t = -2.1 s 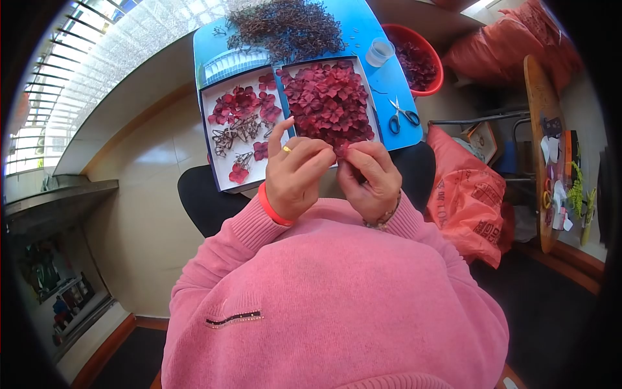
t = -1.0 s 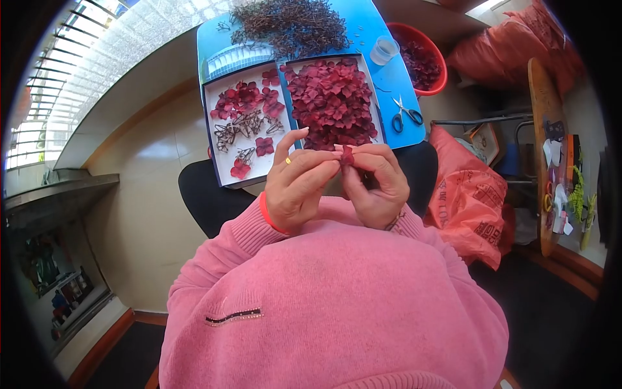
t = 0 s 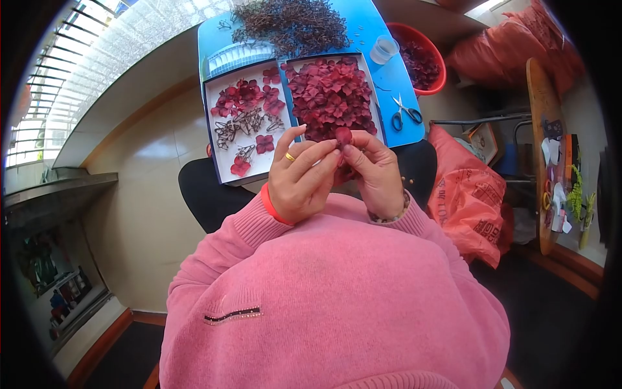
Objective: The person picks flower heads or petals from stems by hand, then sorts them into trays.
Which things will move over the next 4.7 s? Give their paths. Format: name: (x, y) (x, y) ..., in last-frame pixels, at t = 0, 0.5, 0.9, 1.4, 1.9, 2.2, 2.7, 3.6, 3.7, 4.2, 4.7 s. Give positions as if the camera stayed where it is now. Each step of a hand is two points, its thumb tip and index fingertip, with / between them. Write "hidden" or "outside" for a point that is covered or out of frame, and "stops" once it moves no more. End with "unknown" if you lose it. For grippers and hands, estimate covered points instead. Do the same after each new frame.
dark red flower sprig: (344, 165) (338, 163) (331, 165) (328, 168) (342, 162) (347, 162) (340, 147) (349, 149) (349, 149) (345, 150) (349, 167)
dark red flower head: hidden hidden hidden hidden hidden hidden (330, 113) (345, 124) (345, 124) (344, 128) (346, 136)
left hand: (330, 163)/(337, 154) (319, 152)/(316, 139) (311, 155)/(313, 145) (323, 166)/(323, 163) (335, 148)/(336, 145) (351, 114)/(338, 107) (322, 114)/(323, 118) (331, 132)/(329, 131) (333, 133)/(330, 131) (333, 141)/(339, 135) (337, 156)/(347, 145)
right hand: (348, 147)/(342, 141) (345, 145)/(337, 143) (333, 158)/(332, 155) (332, 163)/(333, 162) (346, 155)/(344, 156) (349, 160)/(350, 160) (344, 148)/(342, 148) (347, 145)/(350, 140) (347, 145)/(350, 138) (346, 148)/(348, 134) (350, 144)/(345, 137)

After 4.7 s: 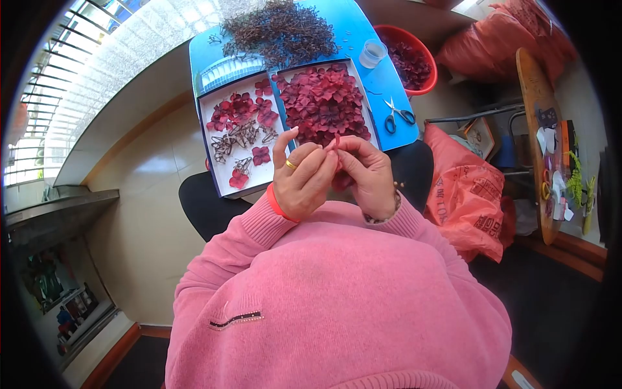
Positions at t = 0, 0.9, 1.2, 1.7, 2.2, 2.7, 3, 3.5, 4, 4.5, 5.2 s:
dark red flower sprig: (341, 175) (331, 175) (331, 179) (333, 178) (326, 176) (318, 180) (323, 174) (337, 179) (331, 169) stops
dark red flower head: hidden hidden hidden hidden hidden hidden hidden (309, 128) (319, 141) (323, 145) (321, 147)
left hand: (328, 165)/(337, 154) (299, 168)/(299, 163) (315, 171)/(317, 165) (319, 170)/(322, 165) (310, 163)/(309, 160) (312, 163)/(314, 167) (319, 163)/(316, 157) (302, 128)/(306, 124) (307, 155)/(314, 147) (316, 152)/(316, 151) (310, 150)/(315, 148)
right hand: (341, 152)/(335, 145) (334, 151)/(332, 152) (332, 154)/(330, 157) (335, 154)/(333, 156) (327, 161)/(326, 158) (324, 171)/(320, 165) (330, 168)/(329, 166) (333, 169)/(334, 171) (330, 155)/(329, 154) (332, 162)/(332, 162) (329, 159)/(326, 156)

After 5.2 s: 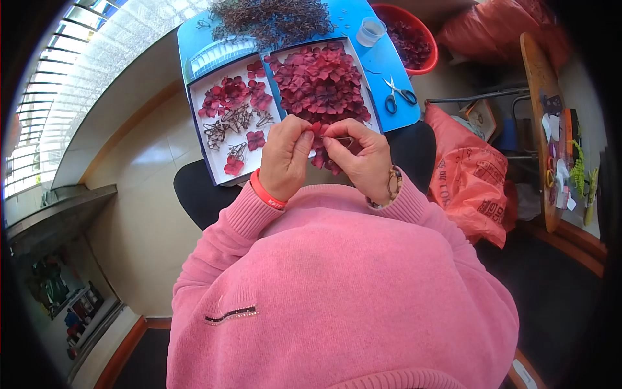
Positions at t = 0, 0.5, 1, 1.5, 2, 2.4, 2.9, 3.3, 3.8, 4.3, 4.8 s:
dark red flower sprig: (325, 158) (327, 150) (346, 158) (338, 163) (328, 161) (330, 157) (319, 153) (318, 163) (322, 168) (340, 171) (349, 163)
dark red flower head: (318, 130) (324, 132) (334, 146) (333, 137) hidden hidden hidden hidden hidden hidden hidden
left hand: (306, 134)/(312, 132) (315, 137)/(316, 133) (319, 158)/(325, 148) (321, 157)/(327, 145) (307, 152)/(307, 147) (321, 159)/(320, 151) (311, 145)/(310, 144) (305, 141)/(313, 140) (309, 144)/(312, 146) (318, 150)/(316, 149) (324, 104)/(321, 98)
right hand: (327, 143)/(324, 139) (328, 147)/(328, 138) (333, 150)/(336, 142) (333, 138)/(331, 134) (334, 137)/(334, 131) (336, 136)/(338, 128) (329, 146)/(326, 140) (324, 148)/(321, 141) (322, 150)/(319, 144) (326, 154)/(325, 154) (338, 146)/(340, 144)

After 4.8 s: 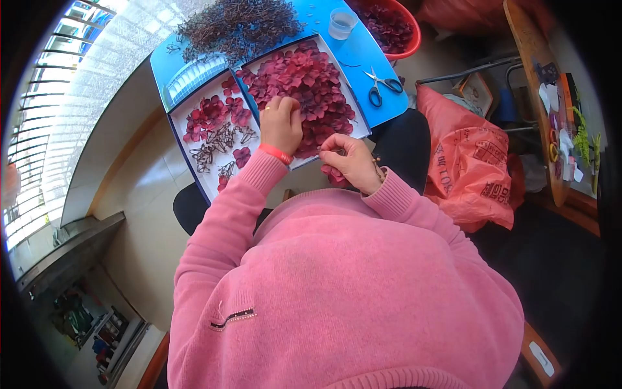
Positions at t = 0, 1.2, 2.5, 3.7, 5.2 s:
dark red flower sprig: (333, 172) (329, 168) (320, 142) (309, 154) (316, 203)
dark red flower head: hidden (301, 135) (298, 109) (291, 124) (309, 165)
left hand: (300, 112)/(297, 107) (297, 140)/(295, 132) (288, 110)/(282, 109) (287, 120)/(286, 123) (298, 182)/(303, 173)
right hand: (320, 155)/(321, 154) (315, 141)/(316, 138) (310, 119)/(311, 117) (300, 128)/(304, 126) (317, 165)/(313, 161)

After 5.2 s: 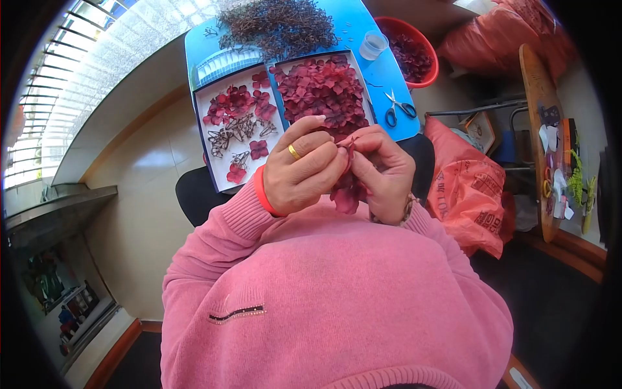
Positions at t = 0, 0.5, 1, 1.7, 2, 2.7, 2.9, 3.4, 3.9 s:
dark red flower sprig: (347, 188) (343, 177) (333, 175) (330, 180) (333, 174) (336, 167) (333, 167) (341, 176) (340, 173)
dark red flower head: (347, 152) (334, 137) hidden hidden hidden hidden hidden hidden hidden
left hand: (332, 167)/(344, 155) (331, 163)/(335, 154) (310, 147)/(309, 139) (315, 153)/(319, 155) (315, 149)/(318, 147) (306, 138)/(311, 135) (322, 149)/(320, 145) (328, 162)/(328, 157) (331, 121)/(320, 111)
right hand: (352, 154)/(350, 149) (342, 144)/(337, 135) (336, 152)/(332, 140) (332, 158)/(328, 153) (333, 150)/(329, 146) (333, 151)/(330, 150) (333, 152)/(331, 151) (333, 162)/(331, 161) (337, 161)/(338, 161)

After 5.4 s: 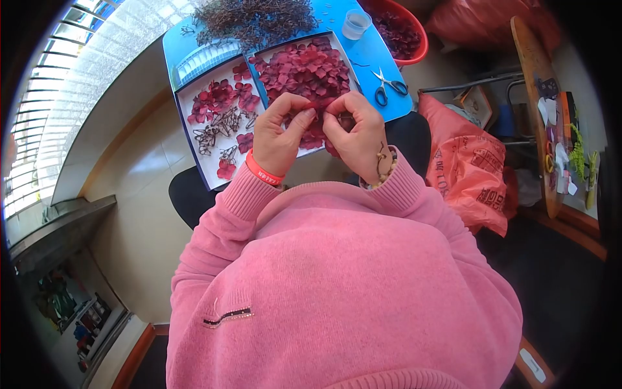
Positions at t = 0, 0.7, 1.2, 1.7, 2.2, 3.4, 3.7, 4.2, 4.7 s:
dark red flower sprig: (330, 139) (327, 151) (330, 144) (331, 152) (331, 170) (333, 174) (335, 176) (332, 172) (327, 163)
dark red flower head: (318, 107) (312, 98) (319, 103) (329, 129) (333, 145) (330, 149) (329, 147) (325, 148) (318, 139)
left hand: (310, 112)/(310, 108) (305, 97)/(305, 96) (311, 108)/(310, 103) (310, 133)/(326, 122) (317, 155)/(328, 143) (324, 159)/(328, 149) (326, 158)/(326, 147) (319, 152)/(318, 143) (299, 138)/(307, 137)
right hand: (329, 115)/(332, 116) (320, 137)/(316, 131) (327, 118)/(331, 116) (333, 123)/(336, 118) (333, 143)/(335, 134) (334, 149)/(334, 145) (334, 143)/(334, 139) (334, 144)/(329, 134) (331, 147)/(326, 139)

